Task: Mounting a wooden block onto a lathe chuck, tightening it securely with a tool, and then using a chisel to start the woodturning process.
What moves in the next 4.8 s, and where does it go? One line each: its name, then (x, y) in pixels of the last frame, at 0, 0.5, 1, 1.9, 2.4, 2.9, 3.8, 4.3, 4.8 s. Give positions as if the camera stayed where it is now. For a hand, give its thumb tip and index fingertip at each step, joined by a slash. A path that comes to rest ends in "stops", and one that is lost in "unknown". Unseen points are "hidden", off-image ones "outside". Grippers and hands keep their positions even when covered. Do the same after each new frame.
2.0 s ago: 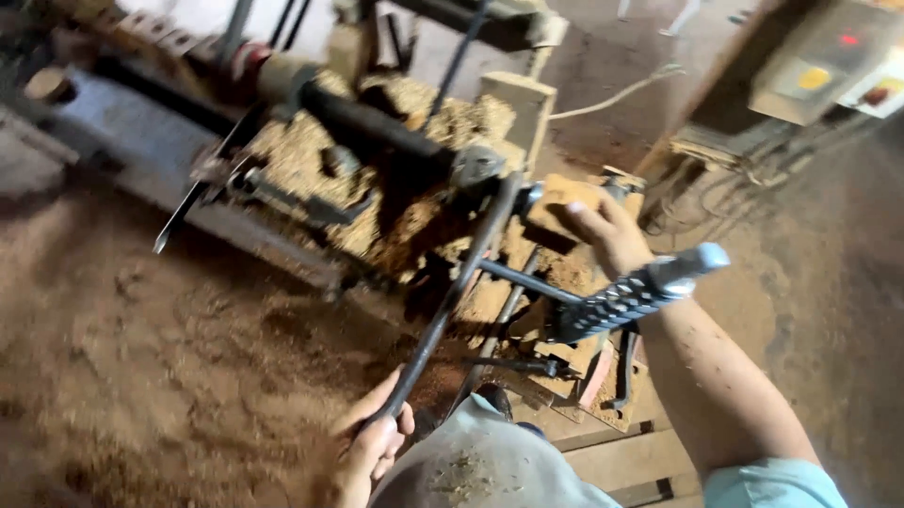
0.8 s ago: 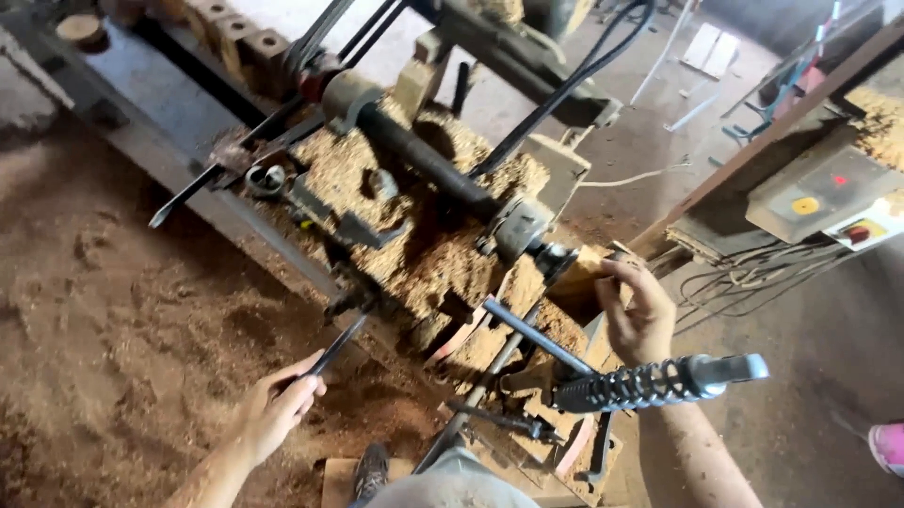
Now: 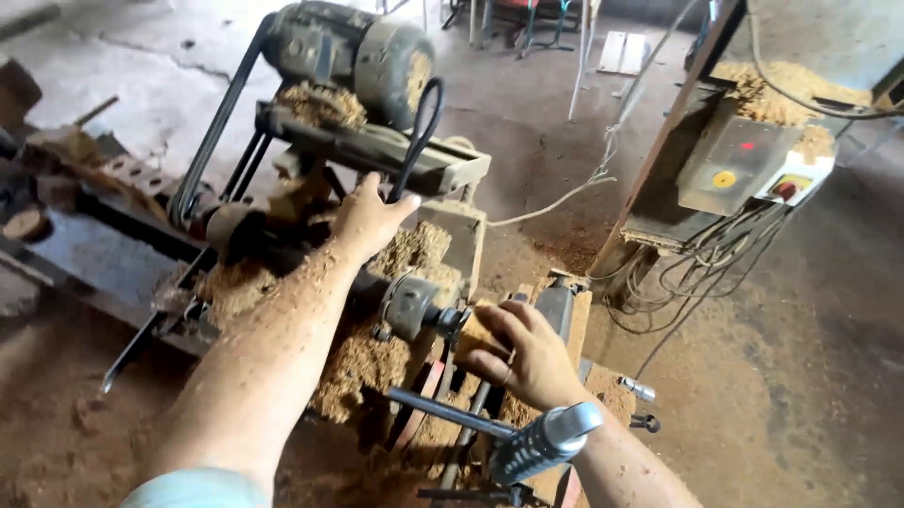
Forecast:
black looped lever: (415, 141) (196, 296) (199, 469) (262, 439) (290, 421) stops
long steel rod: (466, 430) (466, 430) (466, 430) (466, 430) (466, 430) (466, 430) (455, 455) (463, 434) (455, 435)
left hand: (413, 201)/(384, 184) (292, 270)/(291, 275) (189, 486)/(184, 419) (192, 501)/(258, 481) (251, 462)/(294, 452) outside outside outside outside
right hand: (472, 359)/(482, 310) (470, 359)/(478, 313) (459, 356)/(469, 313) (460, 352)/(473, 309) (462, 355)/(472, 308) (570, 437)/(579, 437) (543, 459)/(571, 467) (542, 463)/(568, 456) (536, 456)/(571, 461)

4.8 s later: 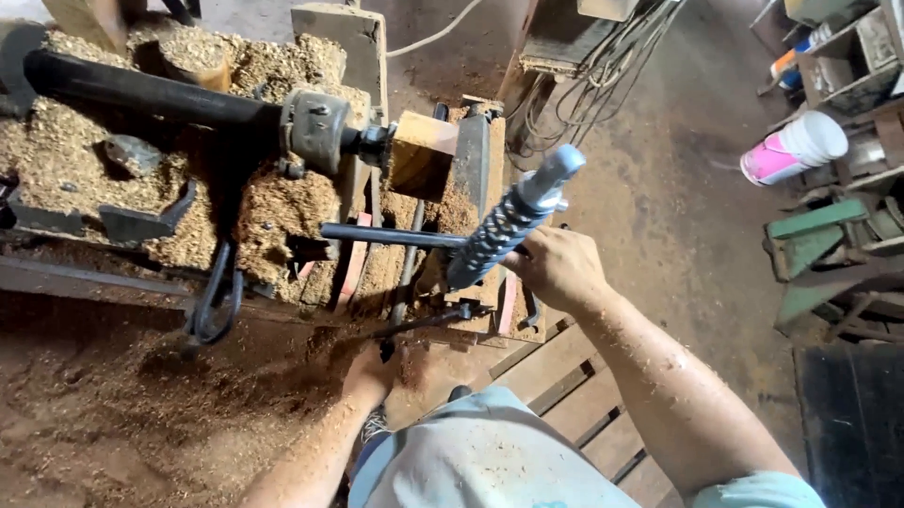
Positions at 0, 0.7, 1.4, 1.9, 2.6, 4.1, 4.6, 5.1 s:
coil-spring shock absorber handle: (511, 219) (511, 219) (511, 219) (511, 219) (492, 297) (517, 193) stops
steel T-shaped tool rest: (431, 241) (430, 246) (428, 244) (425, 242) (421, 242) (442, 232) (431, 214) (436, 188)
long steel rod: (405, 275) (408, 294) stops
small black clamp handle: (427, 322) (427, 322) (427, 322) (427, 322) (427, 322) (405, 324) stops
left hand: (411, 351)/(395, 357) (394, 255)/(360, 243) (382, 259)/(352, 241) (385, 257)/(352, 242) (389, 256)/(352, 244) (396, 245)/(369, 200) (401, 230)/(369, 170) (396, 188)/(360, 161)
right hand: (497, 259)/(529, 256) (494, 261)/(528, 261) (491, 258)/(518, 254) (503, 251)/(512, 226) (465, 313)/(534, 231) (421, 322)/(410, 312) stops

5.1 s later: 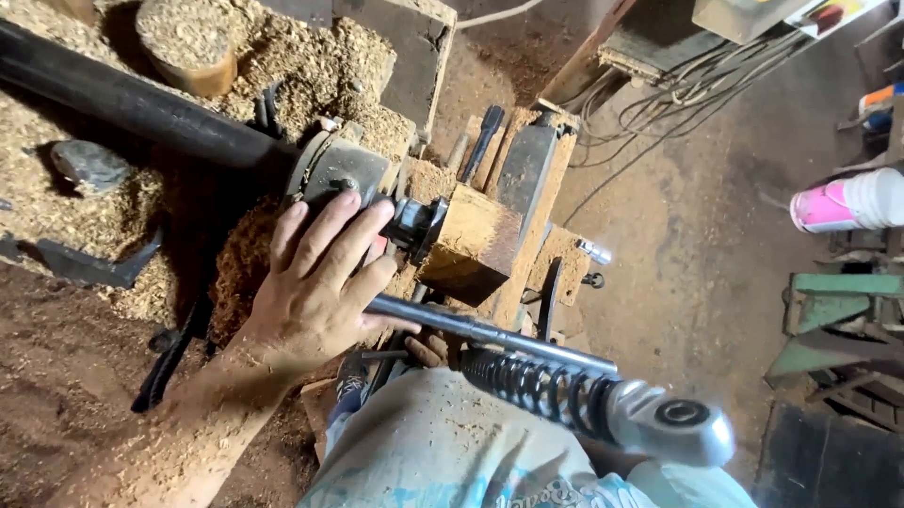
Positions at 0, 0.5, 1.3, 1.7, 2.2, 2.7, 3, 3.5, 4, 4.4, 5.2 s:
coil-spring shock absorber handle: (586, 401) (586, 401) (586, 401) (586, 401) (586, 401) (586, 401) (538, 506) (501, 461) (509, 449) (527, 437) (471, 438)
steel T-shaped tool rest: (477, 332) (470, 331) (484, 325) (484, 325) (484, 325) (489, 330) (498, 321) (496, 314) (487, 329) (496, 322) (501, 315)
small black clamp handle: (395, 354) (399, 350) (448, 377) (500, 404) (510, 411) (492, 414) stops
left hand: (425, 308)/(386, 265) (425, 313)/(381, 281) (463, 415)/(460, 386) (552, 425)/(545, 409) (573, 468)/(567, 431) (461, 418)/(423, 410) (422, 325)/(414, 328) (437, 331)/(406, 325) (446, 324)/(408, 322) (458, 377)/(410, 311) (437, 349)/(394, 305)
right hand: (418, 358)/(410, 343) (419, 342)/(410, 337) (404, 394)/(397, 391) (496, 453)/(478, 438) (509, 449)/(487, 435) outside outside outside outside/(571, 502) outside/(578, 491) outside/(459, 503)

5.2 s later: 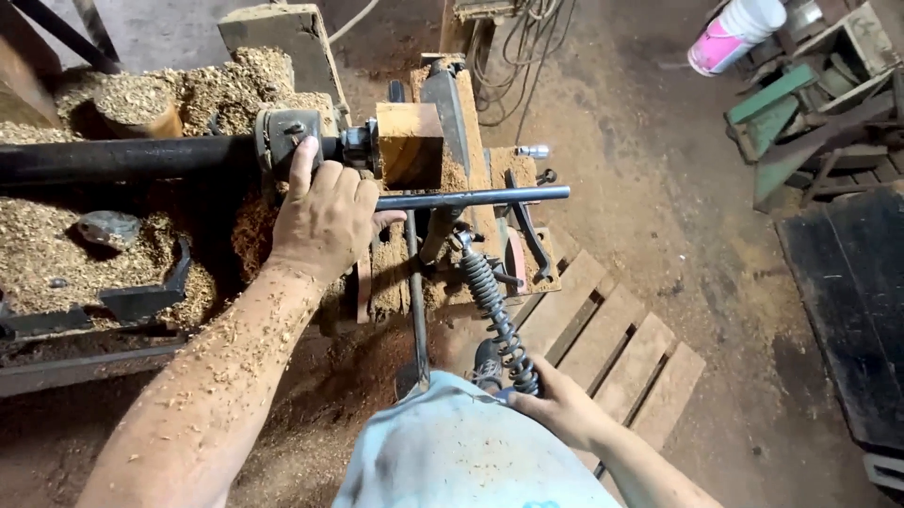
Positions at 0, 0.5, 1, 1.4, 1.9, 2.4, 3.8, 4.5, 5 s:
coil-spring shock absorber handle: (499, 317) (486, 313) (468, 325) (450, 278) stops
steel T-shaped tool rest: (459, 199) (456, 197) (450, 201) (453, 200) (434, 208) (436, 206) (440, 200) (436, 205) (449, 204)
right hand: (508, 395)/(509, 354) (483, 375)/(481, 373) (457, 392)/(461, 355) (484, 282)/(473, 254) (411, 106)/(407, 120) (425, 129)/(403, 98) (509, 163)/(521, 180) (555, 152)/(556, 128) (599, 128)/(576, 125)

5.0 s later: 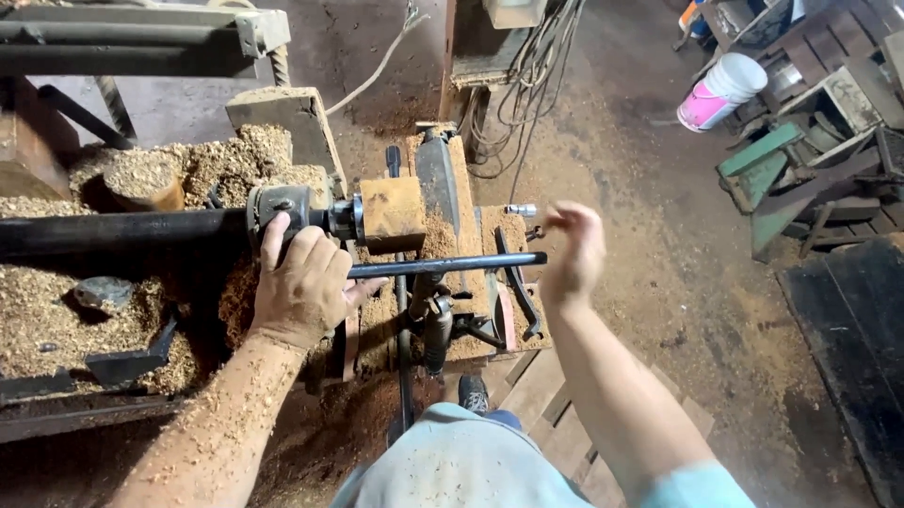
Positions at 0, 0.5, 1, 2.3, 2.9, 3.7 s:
left hand: (387, 281)/(338, 271) (382, 279)/(337, 272) (387, 280)/(339, 270) (385, 281)/(340, 272) (384, 281)/(338, 270) (387, 278)/(336, 252)
right hand: (571, 202)/(551, 198) (568, 202)/(533, 210) (541, 217)/(509, 230) (567, 197)/(528, 207) (418, 260)/(411, 179) (448, 160)/(445, 174)

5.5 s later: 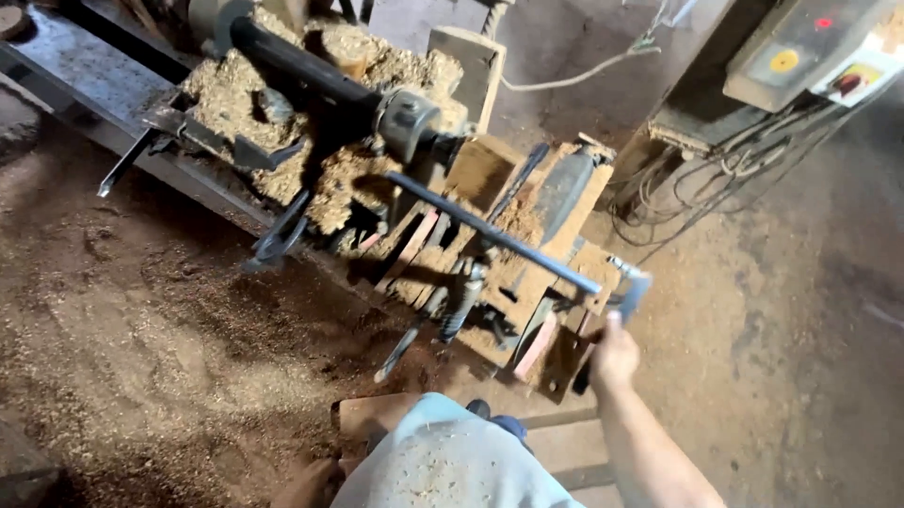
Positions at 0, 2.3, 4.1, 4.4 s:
woodturning chisel: hidden hidden (298, 407) (343, 430)
right hand: (612, 319)/(591, 338) (461, 368)/(459, 374) (296, 474)/(281, 431) (367, 402)/(330, 392)

